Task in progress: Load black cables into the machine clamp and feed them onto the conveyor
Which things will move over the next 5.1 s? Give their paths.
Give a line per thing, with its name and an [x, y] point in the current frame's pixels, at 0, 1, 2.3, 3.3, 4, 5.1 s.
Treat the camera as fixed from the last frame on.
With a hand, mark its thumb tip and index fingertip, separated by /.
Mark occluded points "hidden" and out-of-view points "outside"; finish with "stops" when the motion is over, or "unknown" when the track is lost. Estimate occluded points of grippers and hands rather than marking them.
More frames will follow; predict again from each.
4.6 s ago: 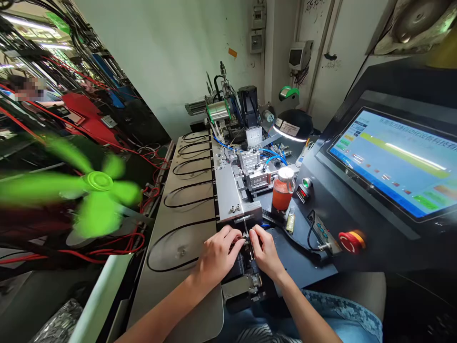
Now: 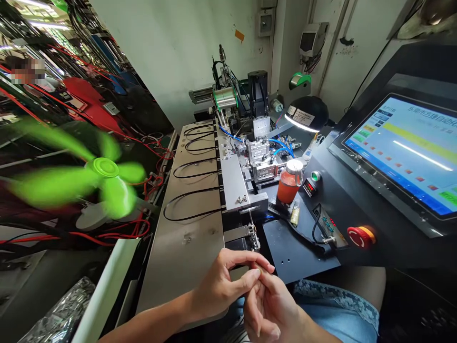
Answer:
left hand: [262, 271]/[273, 272] [257, 286]/[261, 280] [255, 286]/[261, 288] [257, 283]/[258, 283] [256, 281]/[259, 280] [261, 285]/[259, 285]
right hand: [256, 254]/[256, 327] [256, 265]/outside [253, 265]/outside [251, 266]/[260, 341] [253, 261]/[260, 335] [258, 267]/[266, 342]

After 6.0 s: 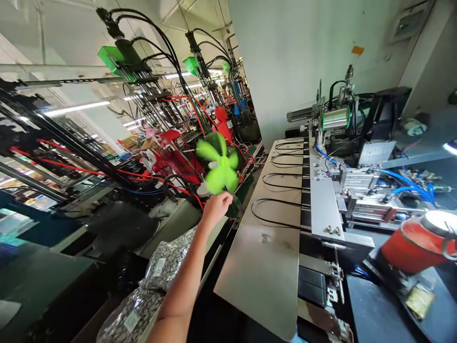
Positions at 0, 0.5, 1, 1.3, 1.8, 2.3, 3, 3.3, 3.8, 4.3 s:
black cable: hidden hidden hidden [255, 254] [249, 261] [246, 247] [238, 248] stops
left hand: [233, 201]/[232, 205] [231, 216]/[228, 213] [290, 218]/[288, 220] [353, 285]/[349, 294] [344, 290]/[341, 298] [341, 299]/[338, 308] [332, 267]/[329, 279] [330, 265]/[327, 278] [330, 264]/[326, 274] [326, 269]/[337, 272]

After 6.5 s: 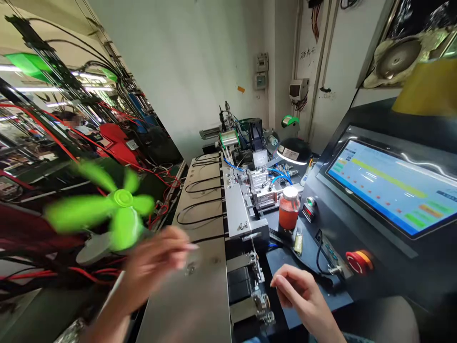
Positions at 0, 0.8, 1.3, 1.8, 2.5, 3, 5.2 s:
black cable: hidden [166, 262] [168, 276] [168, 276] [164, 273] [163, 267] [173, 238]
left hand: [212, 254]/[219, 255] [255, 278]/[255, 289] [249, 258]/[251, 271] [248, 255]/[248, 268] [250, 257]/[250, 260] [247, 261]/[255, 259] [154, 238]/[157, 242]
right hand: [276, 276]/[273, 291] [261, 281]/[266, 295] [268, 264]/[267, 276] [270, 262]/[270, 275] [258, 250]/[262, 264] [264, 249]/[265, 264] [274, 286]/[268, 286]

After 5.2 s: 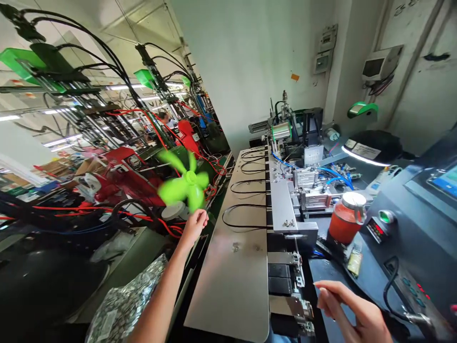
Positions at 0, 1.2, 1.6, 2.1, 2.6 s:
left hand: [210, 212]/[212, 216] [301, 268]/[299, 278] [291, 254]/[290, 267] [292, 254]/[290, 266] [288, 260]/[298, 262]
right hand: [321, 297]/[313, 294] [312, 273]/[308, 281] [319, 268]/[320, 286] [304, 254]/[308, 270] [303, 252]/[305, 268]

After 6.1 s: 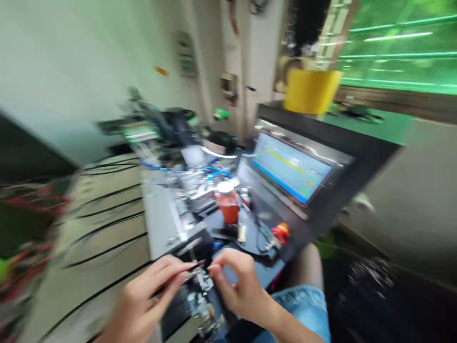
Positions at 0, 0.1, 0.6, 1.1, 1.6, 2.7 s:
right hand: [202, 280]/[200, 289] [212, 267]/[207, 271] [197, 300]/[206, 309] [204, 272]/[205, 287] [209, 268]/[210, 281] [194, 260]/[200, 273]

